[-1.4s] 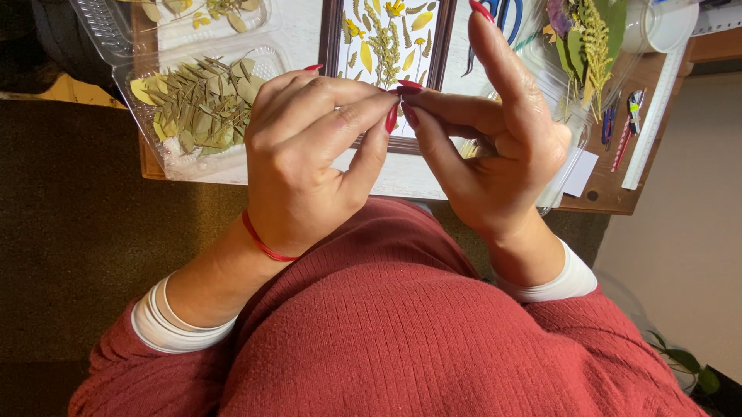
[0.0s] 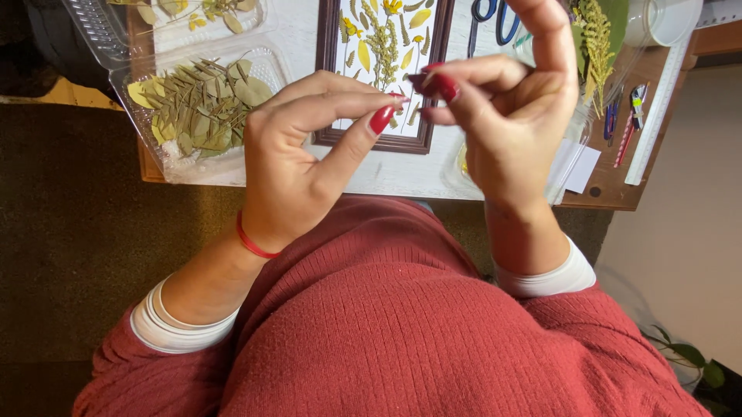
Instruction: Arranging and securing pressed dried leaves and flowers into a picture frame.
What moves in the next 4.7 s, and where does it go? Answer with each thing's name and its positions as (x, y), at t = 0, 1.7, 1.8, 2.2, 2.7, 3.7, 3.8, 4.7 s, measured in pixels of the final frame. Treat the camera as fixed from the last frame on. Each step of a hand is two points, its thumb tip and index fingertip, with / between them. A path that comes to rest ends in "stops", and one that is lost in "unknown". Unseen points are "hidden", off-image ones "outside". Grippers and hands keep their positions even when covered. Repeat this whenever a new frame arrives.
curved metal tweezers: (473, 38) hidden hidden (490, 56) (453, 70) (372, 64) (372, 64) (362, 122)
small curved fern leaf: hidden (355, 119) (355, 119) (355, 119) (355, 119) (355, 119) (352, 116) (347, 158)
tiny piece of adhesive tape: (401, 102) (340, 147) (341, 146) (338, 151) (334, 155) (304, 164) (304, 165) hidden
left hand: (381, 116)/(389, 108) (330, 152)/(334, 139) (330, 152)/(334, 137) (325, 156)/(333, 141) (321, 160)/(330, 145) (295, 173)/(299, 150) (296, 174)/(300, 150) (296, 176)/(305, 148)

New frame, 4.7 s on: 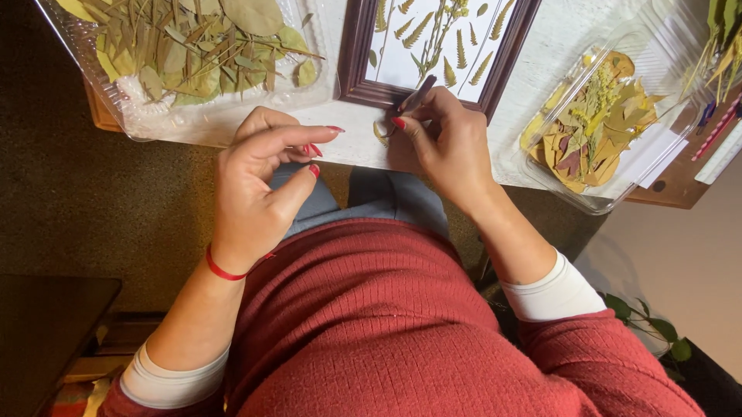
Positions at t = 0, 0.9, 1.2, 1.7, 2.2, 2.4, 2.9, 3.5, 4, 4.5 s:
curved metal tweezers: (410, 103) (469, 101) (468, 94) (459, 102) (472, 97) (484, 70) (460, 47) (456, 49) stops
small curved fern leaf: (378, 132) (390, 147) stops
tiny piece of adhesive tape: hidden (401, 165) (403, 168) (396, 171) (412, 171) (417, 115) (406, 81) (400, 79) hidden hidden
left hand: (314, 165)/(330, 134) (345, 196)/(383, 168) (351, 196)/(388, 172) (352, 196)/(387, 176) (347, 195)/(381, 171) (351, 191)/(376, 162) (342, 156)/(353, 129) (370, 148)/(383, 109) (392, 148)/(398, 102) (408, 152)/(414, 96)
right hand: (402, 119)/(413, 110) (454, 117)/(457, 101) (454, 115)/(457, 90) (440, 129)/(452, 115) (454, 118)/(464, 113) (464, 81)/(472, 70) (442, 61)/(452, 52) (440, 60)/(447, 50) (441, 62)/(450, 55) (438, 65)/(450, 61)

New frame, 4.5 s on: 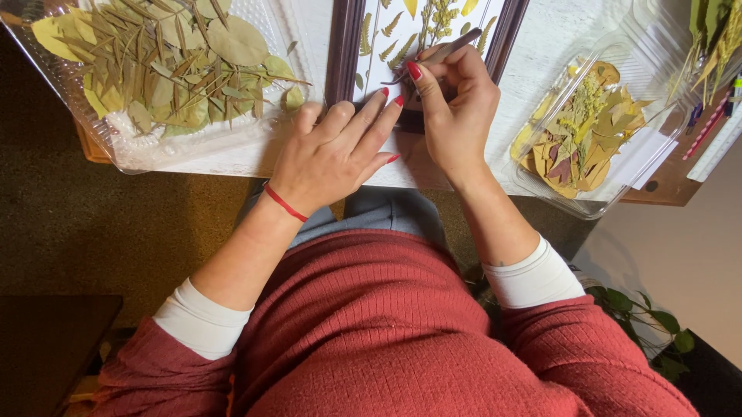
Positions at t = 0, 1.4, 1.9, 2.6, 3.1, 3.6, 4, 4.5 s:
curved metal tweezers: (434, 56) (470, 89) (407, 126) (440, 80) (416, 58) stops
small curved fern leaf: (366, 155) (366, 155) (365, 149) (385, 111) (369, 95) (371, 99) stops
left hand: (391, 156)/(392, 100) (370, 164)/(362, 124) (351, 189)/(352, 168) (349, 184)/(351, 166) (361, 167)/(355, 136) (371, 171)/(350, 120) (374, 179)/(354, 118) (378, 182)/(361, 117)
right hand: (416, 68)/(427, 64) (446, 101)/(456, 92) (394, 137)/(400, 130) (422, 94)/(430, 85) (403, 70)/(408, 59) stops

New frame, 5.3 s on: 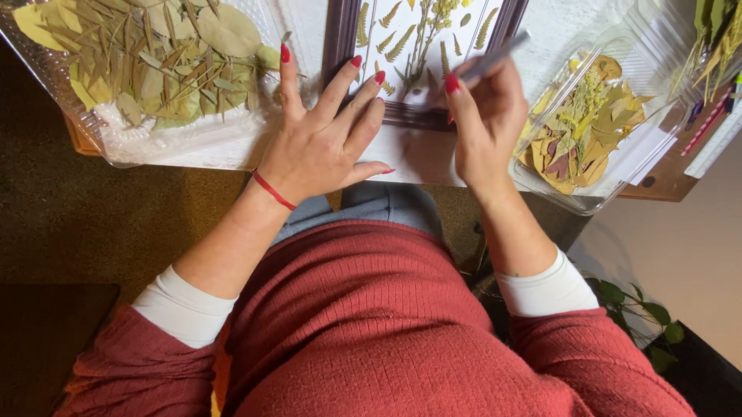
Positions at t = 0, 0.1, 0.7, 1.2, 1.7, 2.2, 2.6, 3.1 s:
curved metal tweezers: (478, 70) (466, 105) (424, 141) (409, 125) (413, 132) (399, 117) (399, 118) (538, 119)
left hand: (388, 171)/(371, 104) (390, 171)/(370, 104) (389, 171)/(379, 100) (384, 171)/(380, 97) (377, 170)/(380, 98) (358, 176)/(341, 110) (352, 180)/(329, 117) (356, 179)/(332, 113)
right hand: (449, 80)/(454, 74) (454, 108)/(447, 108) (420, 144)/(426, 133) (402, 146)/(408, 96) (404, 149)/(410, 107) (400, 141)/(404, 119) (397, 140)/(398, 109) (517, 112)/(495, 115)

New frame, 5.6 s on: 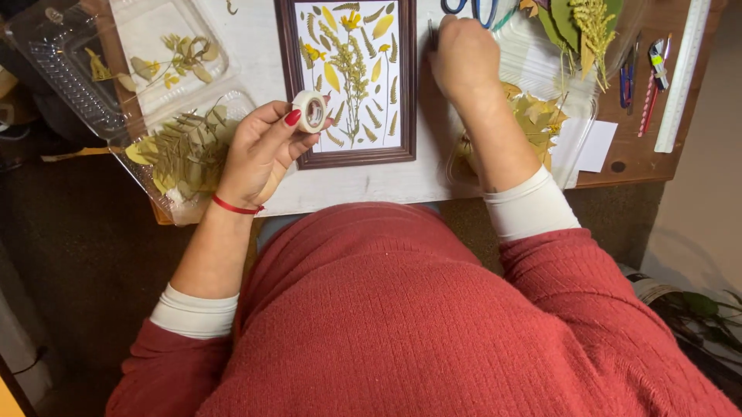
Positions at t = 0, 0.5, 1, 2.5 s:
curved metal tweezers: (431, 39) (417, 85) stops
white tape roll: (310, 111) (275, 153) (277, 161) (366, 197)
blue and black scissors: (472, 6) hidden hidden (421, 168)
left hand: (294, 118)/(305, 115) (275, 164)/(276, 131) (282, 178)/(275, 136) (342, 217)/(342, 204)

